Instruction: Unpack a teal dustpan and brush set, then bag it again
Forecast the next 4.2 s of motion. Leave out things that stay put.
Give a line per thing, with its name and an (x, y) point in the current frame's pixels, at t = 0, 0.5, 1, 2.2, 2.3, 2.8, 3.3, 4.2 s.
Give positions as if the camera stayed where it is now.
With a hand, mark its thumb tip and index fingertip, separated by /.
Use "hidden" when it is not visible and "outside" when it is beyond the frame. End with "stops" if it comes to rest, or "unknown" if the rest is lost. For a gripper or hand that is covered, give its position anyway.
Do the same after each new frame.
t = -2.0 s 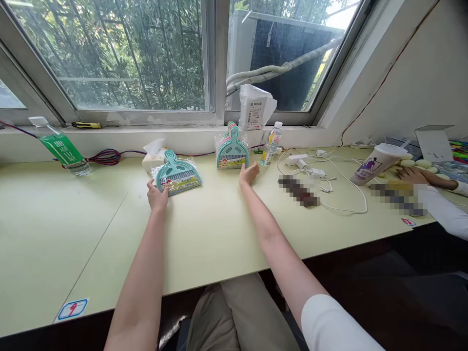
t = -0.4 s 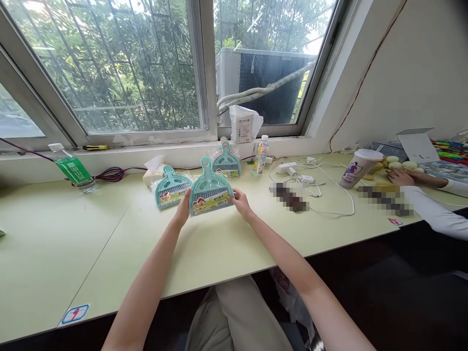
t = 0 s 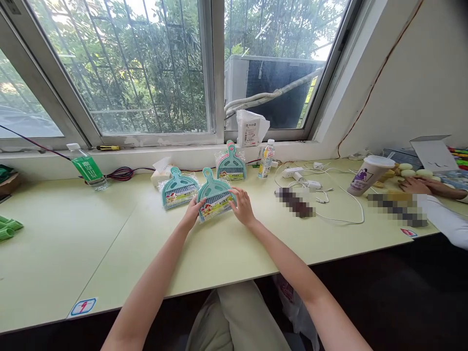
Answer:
teal dustpan: (215, 196) (211, 193) (217, 196) (230, 195) (228, 195) (218, 200) (228, 209) (220, 208)
teal hand brush: (214, 191) (209, 189) (215, 192) (226, 191) (224, 192) (215, 199) (226, 207) (254, 197)
colorful label card: (217, 206) (215, 205) (222, 206) (235, 201) (234, 201) (235, 199) (296, 194) (296, 194)
clear plastic bag: (215, 197) (211, 196) (216, 200) (161, 185) (163, 187) (168, 202) stops
left hand: (207, 197)/(206, 195) (198, 194)/(196, 190) (206, 199)/(207, 195) (163, 193)/(144, 189) (171, 192)/(153, 185) (207, 196)/(208, 193) (216, 201)/(218, 200) (207, 196)/(211, 194)
right hand: (231, 201)/(227, 193) (224, 207)/(224, 211) (228, 203)/(232, 201) (239, 195)/(243, 193) (238, 195)/(241, 193) (239, 193)/(239, 197) (271, 185)/(265, 188) (250, 185)/(249, 191)

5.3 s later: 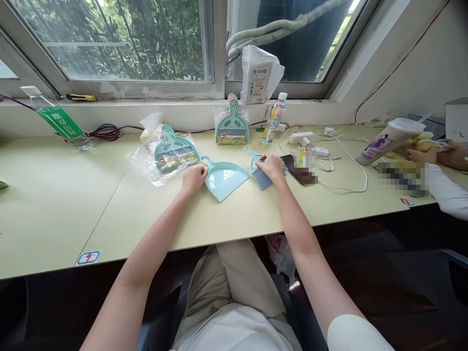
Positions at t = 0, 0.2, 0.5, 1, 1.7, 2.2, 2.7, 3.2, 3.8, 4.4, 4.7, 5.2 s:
teal dustpan: (224, 178) (229, 179) (236, 178) (239, 181) (238, 183) (232, 177) (224, 170) (224, 171) (223, 171) (221, 170) (219, 169) (214, 164)
teal hand brush: (260, 170) (245, 179) (235, 178) (237, 181) (236, 182) (230, 175) (222, 168) (222, 168) (221, 168) (220, 167) (218, 166) (210, 159)
colorful label card: (304, 159) (304, 159) (304, 159) (304, 159) (304, 159) (304, 159) (297, 157) (273, 154) (251, 162) (251, 164) (253, 151) (219, 170)
left hand: (207, 170)/(205, 178) (217, 174)/(213, 183) (222, 179)/(221, 181) (213, 177)/(222, 177) (211, 179)/(219, 177) (232, 178)/(231, 168) (218, 172)/(217, 165) (218, 171)/(217, 166) (217, 171)/(216, 165) (216, 170)/(214, 165) (214, 168)/(211, 165) (215, 167)/(210, 163)
right hand: (257, 163)/(260, 162) (239, 169)/(242, 168) (227, 174)/(228, 173) (227, 177)/(228, 176) (227, 178)/(230, 177) (230, 161)/(232, 165) (283, 158)/(293, 149) (269, 161)/(270, 159) (251, 162)/(253, 157) (250, 164)/(250, 160) (254, 152)/(255, 149) (218, 172)/(218, 159)

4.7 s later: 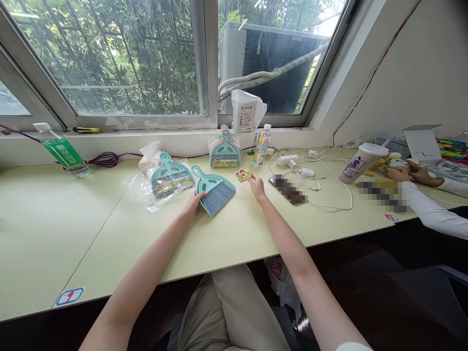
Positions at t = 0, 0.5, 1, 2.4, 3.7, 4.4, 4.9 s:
colorful label card: (244, 175) (214, 195) (214, 195) (220, 190) (220, 188) (218, 192) (218, 192)
clear plastic bag: (151, 189) (151, 189) (151, 189) (151, 189) (151, 189) (157, 190) (170, 179)
left hand: (209, 192)/(207, 188) (210, 190)/(206, 186) (211, 194)/(206, 186) (212, 194)/(208, 186) (190, 181)/(183, 171) (177, 193)/(178, 181) (180, 186)/(172, 168)
right hand: (247, 175)/(247, 172) (213, 195)/(213, 183) (214, 194)/(216, 182) (220, 190)/(221, 187) stops

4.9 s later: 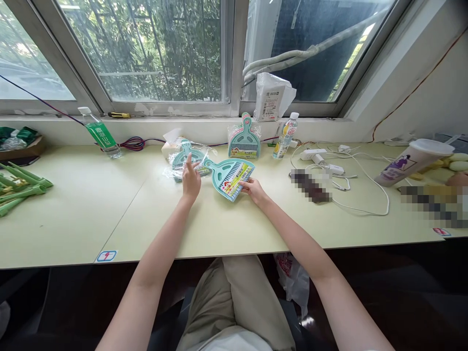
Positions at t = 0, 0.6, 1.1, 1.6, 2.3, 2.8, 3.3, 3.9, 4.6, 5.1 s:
teal dustpan: (231, 177) (231, 177) (233, 172) (233, 171) (235, 171) (236, 169) (235, 169) (235, 169) (229, 172) (227, 175)
teal hand brush: (227, 174) (228, 173) (229, 168) (230, 167) (232, 167) (233, 165) (232, 165) (232, 165) (226, 168) (224, 171)
clear plastic bag: (189, 164) (204, 163) (205, 158) (218, 159) (227, 165) (230, 164) (231, 167) (232, 169) (227, 173) (227, 176)
left hand: (198, 172)/(192, 154) (212, 178)/(218, 166) (208, 170)/(182, 157) (214, 179)/(213, 161) (225, 179)/(230, 179) (226, 176)/(232, 176) (229, 177)/(237, 178) (217, 170)/(225, 169) (188, 168)/(209, 162) (198, 171)/(219, 167)

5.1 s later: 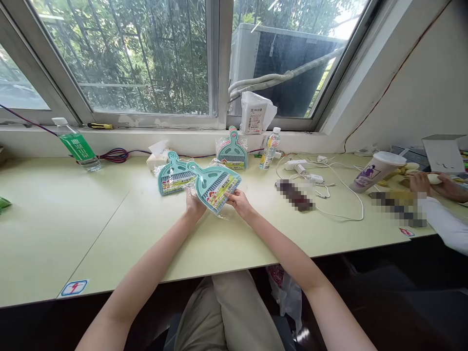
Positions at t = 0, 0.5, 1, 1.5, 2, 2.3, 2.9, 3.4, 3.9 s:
teal dustpan: (216, 187) (221, 182) (213, 179) (211, 181) (219, 184) (219, 184) (221, 179) (228, 175) (221, 183)
teal hand brush: (212, 183) (218, 179) (211, 175) (210, 176) (217, 179) (218, 179) (220, 174) (229, 170) (221, 178)
colorful label card: (223, 192) (227, 189) (217, 187) (214, 190) (221, 193) (221, 193) (221, 188) (228, 184) (222, 191)
clear plastic bag: (215, 189) (221, 185) (213, 182) (211, 183) (219, 185) (219, 184) (221, 180) (228, 176) (221, 184)
left hand: (186, 184)/(207, 179) (219, 193)/(217, 188) (205, 187)/(203, 182) (203, 187)/(202, 183) (211, 192)/(209, 187) (208, 186)/(212, 188) (210, 190)/(207, 189) (193, 199)/(195, 184) (169, 186)/(167, 188)
right hand: (225, 192)/(225, 189) (228, 191)/(229, 188) (230, 189)/(228, 190) (235, 186)/(230, 187) (237, 185)/(237, 177) (235, 188)/(235, 177) (235, 188)/(239, 178) (241, 186)/(242, 180) (236, 190)/(236, 181)

